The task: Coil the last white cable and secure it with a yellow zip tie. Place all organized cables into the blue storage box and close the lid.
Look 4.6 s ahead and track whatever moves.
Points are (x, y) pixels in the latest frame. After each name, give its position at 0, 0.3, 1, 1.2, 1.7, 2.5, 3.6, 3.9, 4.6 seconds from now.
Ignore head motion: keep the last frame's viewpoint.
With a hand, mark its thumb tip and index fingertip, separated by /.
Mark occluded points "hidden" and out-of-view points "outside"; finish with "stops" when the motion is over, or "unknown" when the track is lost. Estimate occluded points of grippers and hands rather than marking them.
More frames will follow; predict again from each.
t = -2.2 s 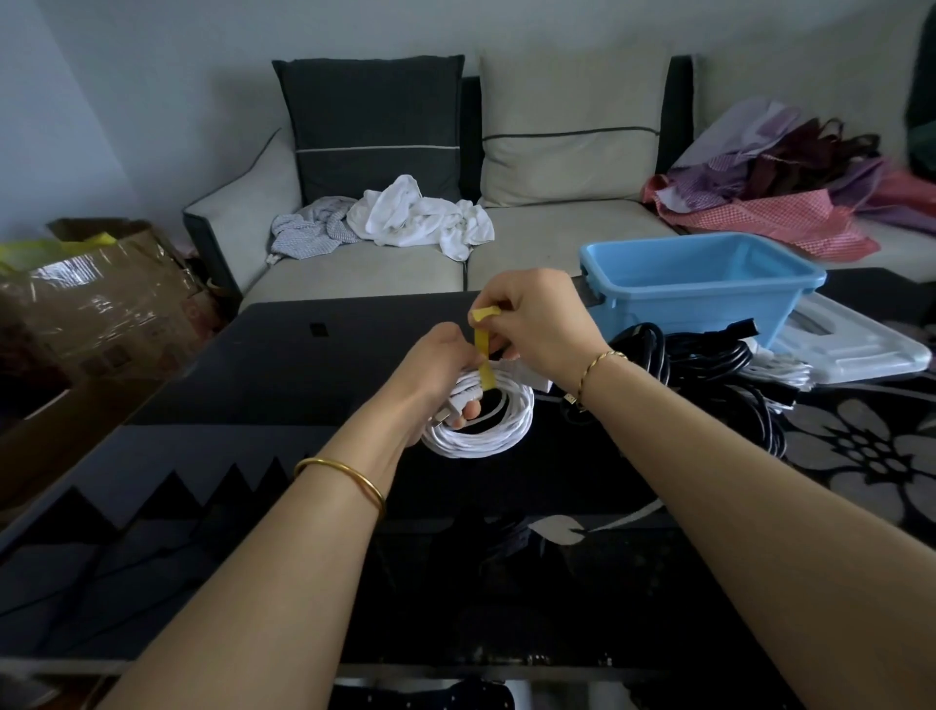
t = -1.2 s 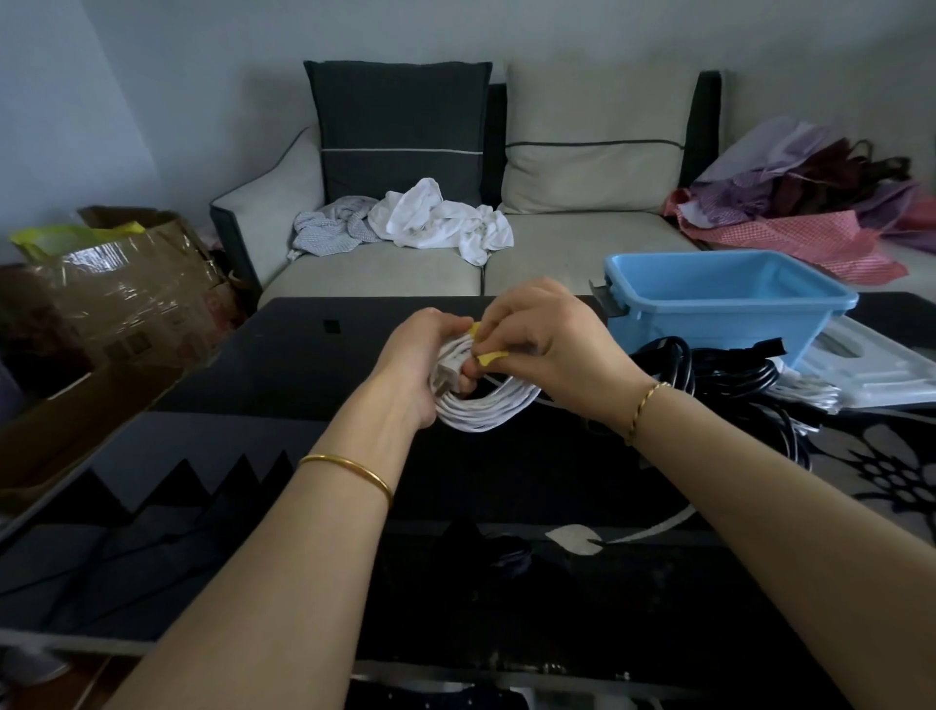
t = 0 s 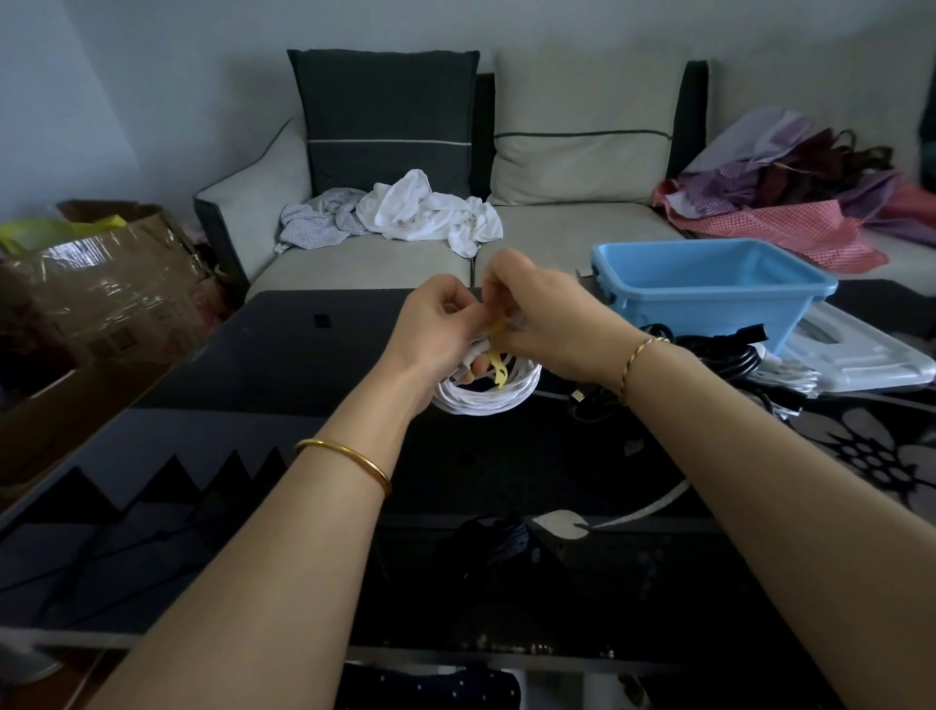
white coiled cable: (487, 381) (484, 386) (487, 391) (487, 386) (498, 374) (726, 250) hidden hidden hidden
yellow cable tie: (497, 351) (499, 336) (506, 329) (508, 327) (504, 325) (767, 220) hidden hidden hidden
thick black coiled cable: (622, 373) (622, 373) (622, 373) (622, 373) (622, 373) (622, 373) (622, 373) (622, 373) (676, 363)
blue storage box: (711, 290) (711, 290) (711, 290) (711, 290) (711, 290) (711, 290) (618, 284) (637, 278) (637, 278)
left hand: (494, 304)/(474, 313) (479, 322)/(476, 316) (502, 317)/(496, 360) (503, 309)/(493, 351) (493, 308)/(498, 319) (641, 222)/(666, 218) (558, 332)/(562, 316) (638, 323)/(663, 289) (644, 337)/(653, 315)
right hand: (497, 335)/(492, 300) (495, 345)/(489, 310) (505, 357)/(513, 313) (507, 349)/(508, 294) (501, 330)/(493, 303) (753, 232)/(756, 219) (586, 330)/(606, 336) (622, 275)/(613, 276) (719, 343)/(734, 325)

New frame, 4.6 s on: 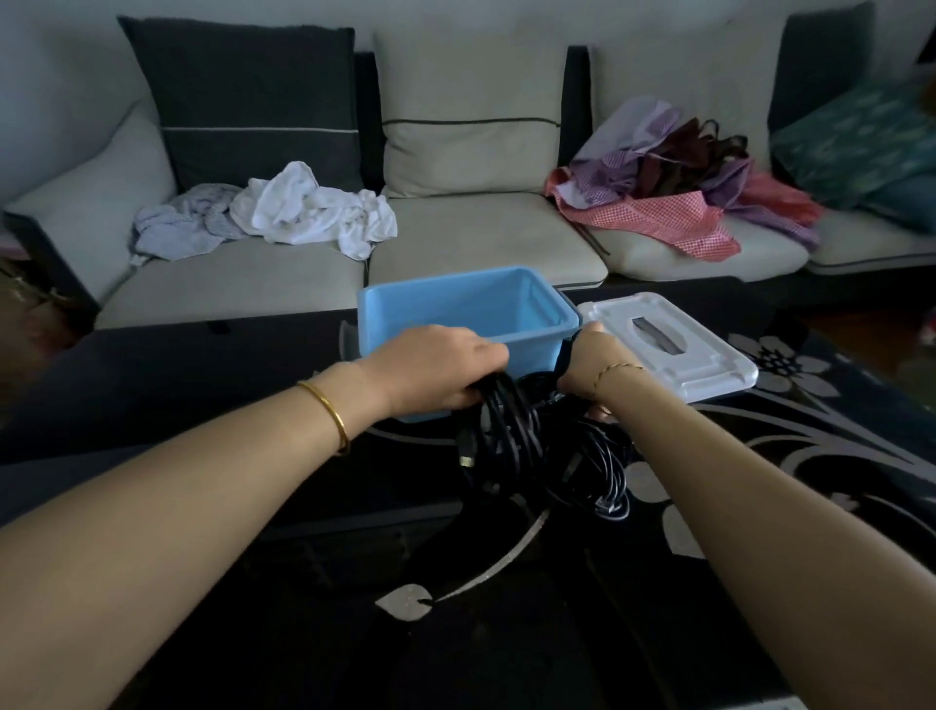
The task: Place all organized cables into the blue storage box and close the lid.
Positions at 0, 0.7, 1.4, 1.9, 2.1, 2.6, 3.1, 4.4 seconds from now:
thick black coiled cable: (502, 429) (452, 293) (467, 336) (467, 336) (467, 336) (467, 336) (467, 336) hidden
black coiled power cord: (553, 392) (543, 245) (472, 287) (437, 333) (437, 333) (437, 333) (437, 333) hidden
small white cable with black tie: (500, 432) (500, 432) (500, 432) (500, 432) (500, 432) (522, 423) (517, 392) (417, 339)
white cable bundle with plugs: (616, 406) (616, 406) (616, 406) (616, 406) (616, 406) (588, 402) (606, 401) (512, 355)
left hand: (482, 391)/(491, 365) (424, 284)/(416, 281) (392, 294)/(392, 297) (360, 333)/(355, 325) (418, 277)/(417, 262) (506, 459)/(509, 424) (520, 416)/(508, 401) (424, 335)/(420, 327)
right hand: (567, 376)/(583, 354) (575, 223)/(592, 212) (506, 270)/(515, 265) (526, 278)/(516, 266) (625, 325)/(616, 328) (602, 429)/(599, 403) (611, 406)/(618, 403) (504, 285)/(508, 297)

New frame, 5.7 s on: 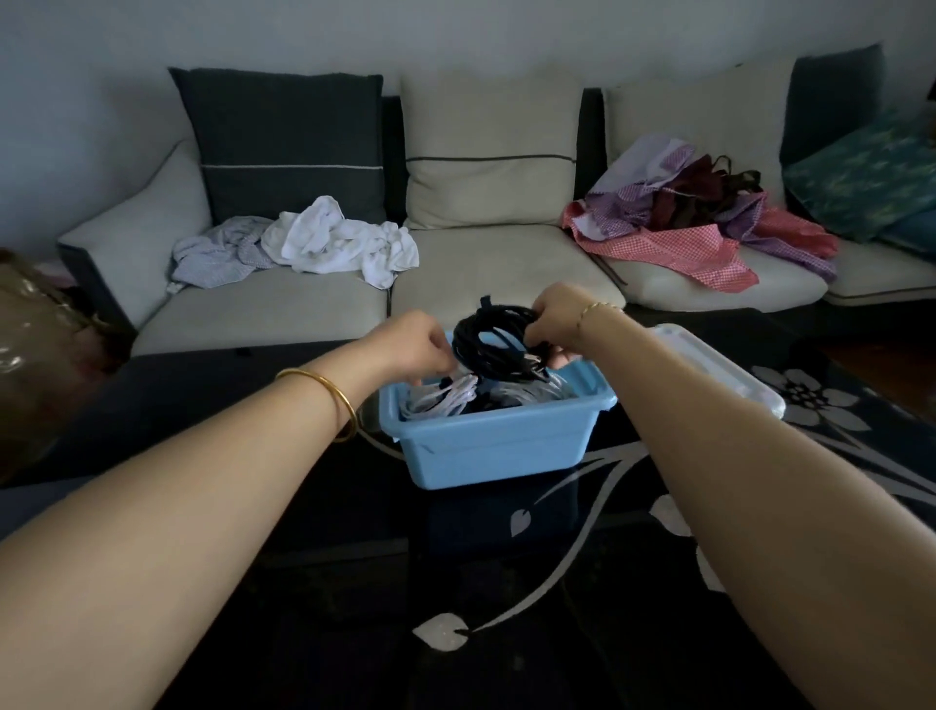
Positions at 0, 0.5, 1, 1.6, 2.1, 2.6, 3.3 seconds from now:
black coiled cable with silver plugs: (502, 343) (500, 372) (499, 379) (490, 383) (497, 376) hidden hidden
white box lid with handle: (720, 370) (720, 370) (720, 370) (691, 384) (647, 266) (487, 368) (494, 374)
left hand: (453, 361)/(452, 366) (497, 378)/(490, 352) (499, 371)/(489, 375) (503, 374)/(491, 362) (508, 369)/(478, 315) (396, 332)/(398, 341) (405, 382)/(384, 384)
right hand: (531, 343)/(532, 345) (520, 362)/(526, 369) (548, 324)/(551, 330) (671, 415)/(673, 398) (663, 317)/(676, 315) (564, 390)/(556, 379) (574, 358)/(587, 370)

